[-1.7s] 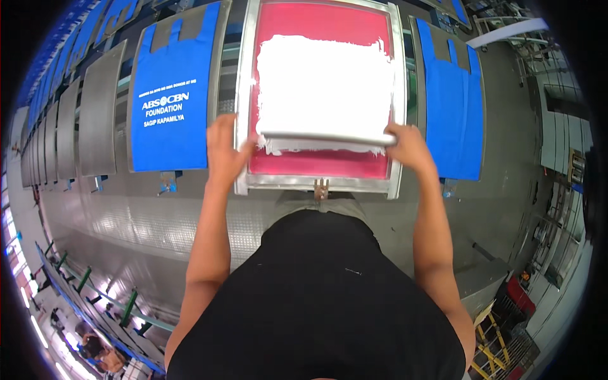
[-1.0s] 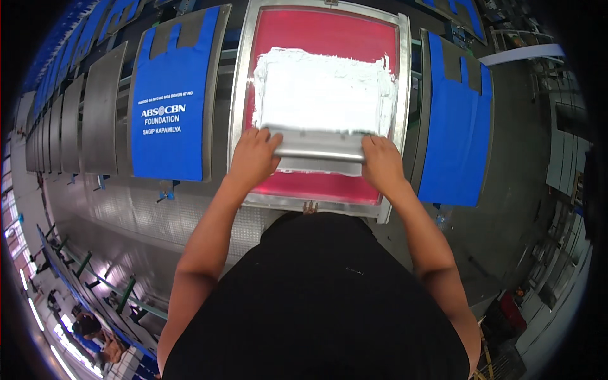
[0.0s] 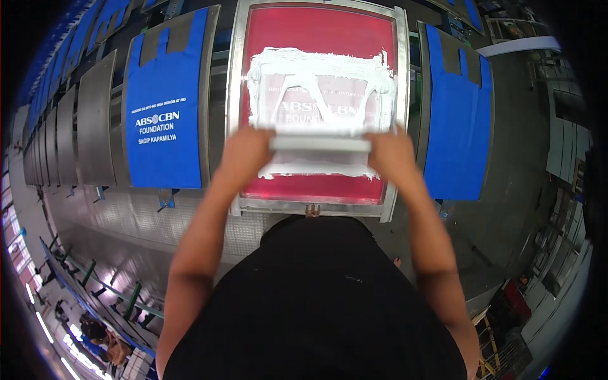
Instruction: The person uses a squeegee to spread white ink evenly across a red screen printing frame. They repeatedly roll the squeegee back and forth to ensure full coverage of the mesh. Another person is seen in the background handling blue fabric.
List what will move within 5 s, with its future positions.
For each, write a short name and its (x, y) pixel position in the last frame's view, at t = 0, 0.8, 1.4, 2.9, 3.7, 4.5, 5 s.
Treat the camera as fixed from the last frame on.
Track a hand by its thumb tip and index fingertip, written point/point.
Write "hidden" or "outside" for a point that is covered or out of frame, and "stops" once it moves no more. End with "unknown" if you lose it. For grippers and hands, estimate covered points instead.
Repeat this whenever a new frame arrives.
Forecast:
metal squeegee: (321, 147) (317, 170) (317, 171) (304, 60) (313, 194) (319, 135) (449, 162)
red screen printing frame: (319, 103) (319, 103) (319, 103) (315, 105) (319, 101) (315, 104) (432, 124)
left hand: (269, 150)/(269, 141) (269, 170)/(274, 162) (268, 169)/(275, 159) (310, 231)/(308, 236) (318, 225)/(314, 238) (219, 151)/(215, 145) (381, 163)/(369, 151)
right hand: (375, 153)/(364, 138) (366, 173)/(359, 163) (365, 174)/(358, 162) (363, 70)/(350, 51) (348, 203)/(336, 187) (372, 141)/(374, 132) (484, 177)/(484, 167)

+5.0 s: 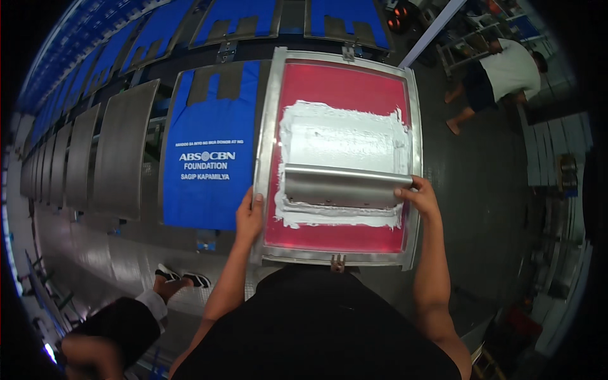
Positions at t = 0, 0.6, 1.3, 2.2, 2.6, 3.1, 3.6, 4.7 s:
metal squeegee: (344, 185) (365, 176) (360, 173) (366, 179) (354, 173) (357, 177) (363, 200) (364, 162)
red screen printing frame: (342, 157) (359, 164) (353, 162) (355, 171) (347, 166) (352, 173) (355, 165) (357, 140)
left hand: (258, 195)/(253, 186) (290, 189)/(281, 183) (289, 183)/(280, 178) (294, 193)/(284, 185) (283, 185)/(277, 180) (285, 188)/(275, 182) (356, 264)/(349, 265) (326, 171)/(331, 155)
right hand: (396, 192)/(397, 182) (410, 181)/(410, 173) (405, 180)/(404, 170) (410, 190)/(410, 180) (399, 182)/(398, 173) (402, 184)/(401, 176) (414, 210)/(414, 199) (399, 168)/(395, 159)

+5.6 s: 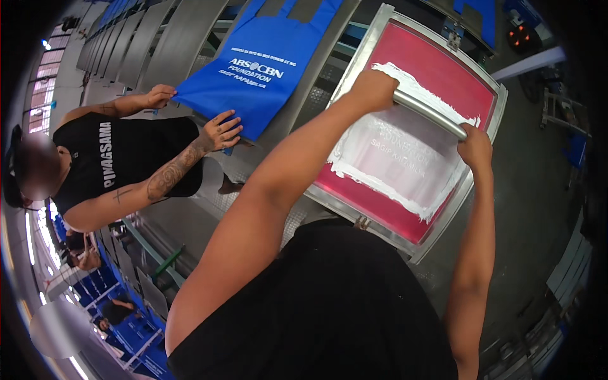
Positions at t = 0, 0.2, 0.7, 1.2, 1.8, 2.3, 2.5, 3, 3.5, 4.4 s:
metal squeegee: (427, 115) (396, 183) (418, 122) (424, 116) (426, 116) (412, 143) (419, 120) (422, 119) (416, 91) (358, 216)
red screen printing frame: (410, 133) (410, 133) (410, 133) (410, 133) (410, 133) (410, 133) (410, 133) (410, 133) (397, 137) (388, 147)
left hand: (388, 104)/(387, 96) (352, 162)/(359, 154) (381, 108)/(380, 99) (388, 100)/(389, 90) (390, 102)/(390, 92) (370, 124)/(378, 115) (383, 109)/(383, 94) (386, 107)/(386, 95) (346, 227)/(337, 229) (345, 238)/(338, 245)
right hand: (462, 148)/(458, 130) (439, 209)/(436, 191) (454, 158)/(451, 144) (456, 149)/(455, 135) (461, 150)/(456, 137) (444, 174)/(442, 158) (457, 160)/(453, 145) (456, 153)/(451, 139) (462, 128)/(458, 110) (379, 234)/(377, 222)

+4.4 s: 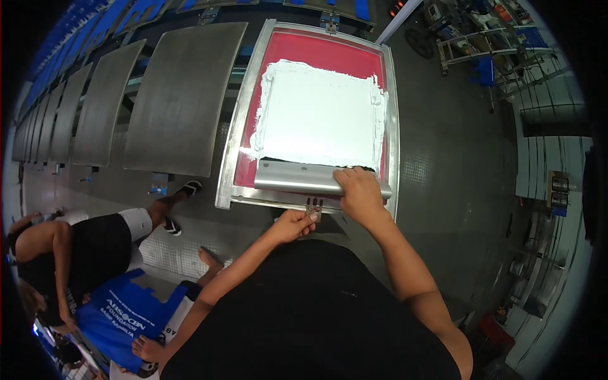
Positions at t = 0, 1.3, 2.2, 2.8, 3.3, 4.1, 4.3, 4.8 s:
metal squeegee: (318, 179) (465, 180) (488, 69) outside outside outside outside outside
red screen printing frame: (318, 114) (456, 148) (478, 54) outside outside outside outside outside
left hand: (316, 215)/(313, 230) (418, 160)/(403, 145) (455, 38)/(447, 35) outside outside outside outside outside
right hand: (349, 188)/(341, 175) (496, 202)/(497, 193) (513, 88)/(512, 84) outside outside outside outside outside

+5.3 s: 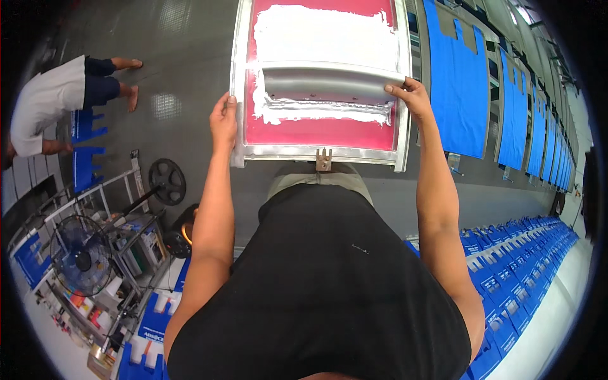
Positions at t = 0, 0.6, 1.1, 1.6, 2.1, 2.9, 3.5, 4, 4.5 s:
metal squeegee: (330, 82) (331, 116) (329, 39) (328, 114) (327, 32) (333, 84) (330, 91) (324, 11) (312, 7)
left hand: (232, 98)/(231, 94) (276, 119)/(273, 100) (283, 49)/(286, 37) (281, 127)/(283, 111) (280, 33)/(283, 28) (278, 81)/(282, 70) (274, 89)/(280, 78) (284, 14)/(278, 3) (323, 168)/(318, 178)
right hand: (387, 89)/(388, 81) (387, 126)/(383, 112) (378, 50)/(372, 42) (382, 125)/(373, 111) (379, 44)/(371, 34) (389, 93)/(376, 82) (387, 97)/(374, 85) (378, 22)/(365, 13) (369, 14)/(356, 4)

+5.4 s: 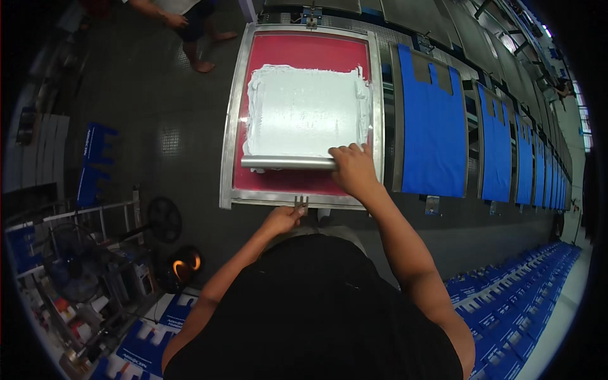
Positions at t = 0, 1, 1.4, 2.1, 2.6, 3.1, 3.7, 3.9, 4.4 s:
metal squeegee: (299, 163) (419, 146) (446, 81) outside outside outside outside outside outside
red screen printing frame: (306, 112) (415, 124) (454, 67) outside outside stops
left hand: (303, 210)/(299, 222) (341, 147)/(332, 139) (407, 30)/(402, 30) outside outside outside outside outside outside
right hand: (338, 172)/(335, 158) (456, 156)/(454, 149) (470, 106)/(469, 108) outside outside outside outside outside outside

